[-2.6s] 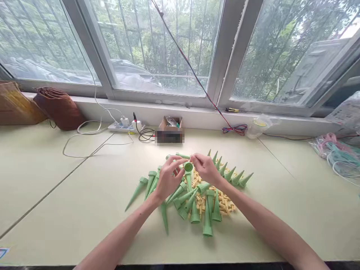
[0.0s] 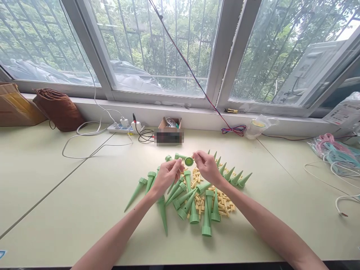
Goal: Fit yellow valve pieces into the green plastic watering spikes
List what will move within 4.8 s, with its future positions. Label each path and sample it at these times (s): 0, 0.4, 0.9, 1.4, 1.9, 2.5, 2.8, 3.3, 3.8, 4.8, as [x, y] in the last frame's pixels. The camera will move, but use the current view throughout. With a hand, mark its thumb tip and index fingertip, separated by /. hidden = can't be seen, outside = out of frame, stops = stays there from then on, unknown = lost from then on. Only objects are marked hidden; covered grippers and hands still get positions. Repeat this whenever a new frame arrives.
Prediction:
green plastic watering spike: [189, 161] [187, 165] [187, 164] [186, 166] [187, 166] [187, 169] [185, 162] [187, 162] [187, 167] [187, 164]
left hand: [183, 161]/[185, 171] [187, 166]/[189, 172] [187, 169]/[190, 159] [188, 166]/[191, 173] [188, 169]/[189, 166] [186, 164]/[190, 175] [192, 171]/[190, 170] [187, 167]/[188, 158] [188, 165]/[187, 175] [183, 159]/[188, 172]

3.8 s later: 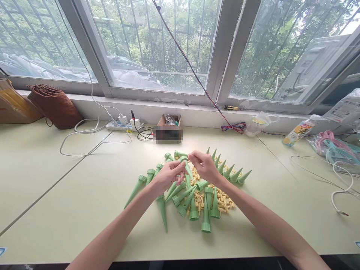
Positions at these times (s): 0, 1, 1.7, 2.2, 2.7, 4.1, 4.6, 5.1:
left hand: [187, 162]/[187, 173] [183, 157]/[187, 169] [189, 169]/[190, 164] [185, 159]/[191, 170] [190, 169]/[189, 169] [190, 168]/[192, 164] [184, 158]/[190, 170] [192, 169]/[192, 164]

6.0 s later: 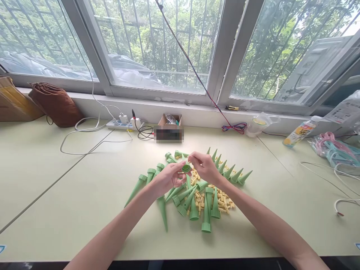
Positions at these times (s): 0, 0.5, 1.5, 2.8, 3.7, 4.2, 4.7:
green plastic watering spike: [186, 167] [186, 163] [186, 165] [186, 164] [186, 165] [189, 158] [185, 160]
left hand: [188, 161]/[191, 169] [189, 168]/[192, 161] [193, 170]/[192, 169] [188, 166]/[191, 163] [190, 168]/[187, 159] [183, 157]/[183, 157] [189, 166]/[191, 165]

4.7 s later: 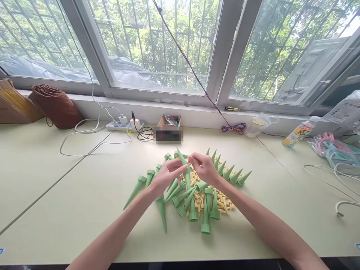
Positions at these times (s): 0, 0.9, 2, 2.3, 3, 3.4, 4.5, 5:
left hand: [188, 167]/[190, 166] [186, 161]/[188, 176] [183, 158]/[189, 172] [190, 168]/[188, 167] [183, 159]/[188, 174] [189, 167]/[190, 171] [186, 161]/[191, 169] [189, 167]/[191, 162]

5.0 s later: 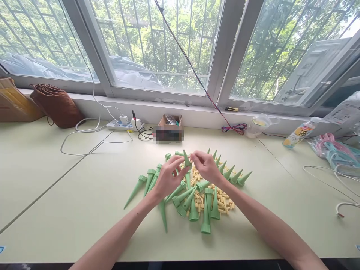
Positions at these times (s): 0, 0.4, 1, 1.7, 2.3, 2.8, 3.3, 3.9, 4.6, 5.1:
green plastic watering spike: [186, 160] [186, 161] [187, 166] [188, 158] [184, 167] [186, 158] [185, 164] [185, 165] [186, 162] [195, 168]
small yellow valve piece: [191, 161] [191, 161] [189, 161] [193, 157] [189, 164] [190, 161] [189, 162] [189, 161] [191, 160] [199, 167]
left hand: [190, 167]/[191, 161] [183, 158]/[190, 177] [188, 164]/[187, 175] [184, 159]/[187, 168] [184, 159]/[193, 174] [190, 167]/[190, 162] [183, 159]/[188, 183] [188, 166]/[187, 171] [189, 167]/[190, 161] [191, 172]/[193, 165]
right hand: [191, 155]/[190, 162] [192, 156]/[192, 163] [190, 157]/[192, 166] [193, 153]/[194, 161] [189, 160]/[192, 167] [191, 156]/[192, 164] [190, 158]/[192, 166] [189, 160]/[192, 168] [190, 157]/[193, 166] [200, 163]/[199, 169]

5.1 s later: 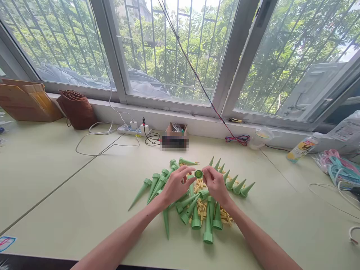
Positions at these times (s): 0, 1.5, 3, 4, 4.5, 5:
left hand: [195, 178]/[197, 172] [196, 181]/[199, 176] [200, 185]/[196, 184] [192, 181]/[201, 177] [193, 170]/[194, 188] [197, 177]/[197, 186]
right hand: [204, 170]/[203, 176] [203, 179]/[200, 182] [204, 179]/[201, 181] [204, 180]/[200, 183] stops

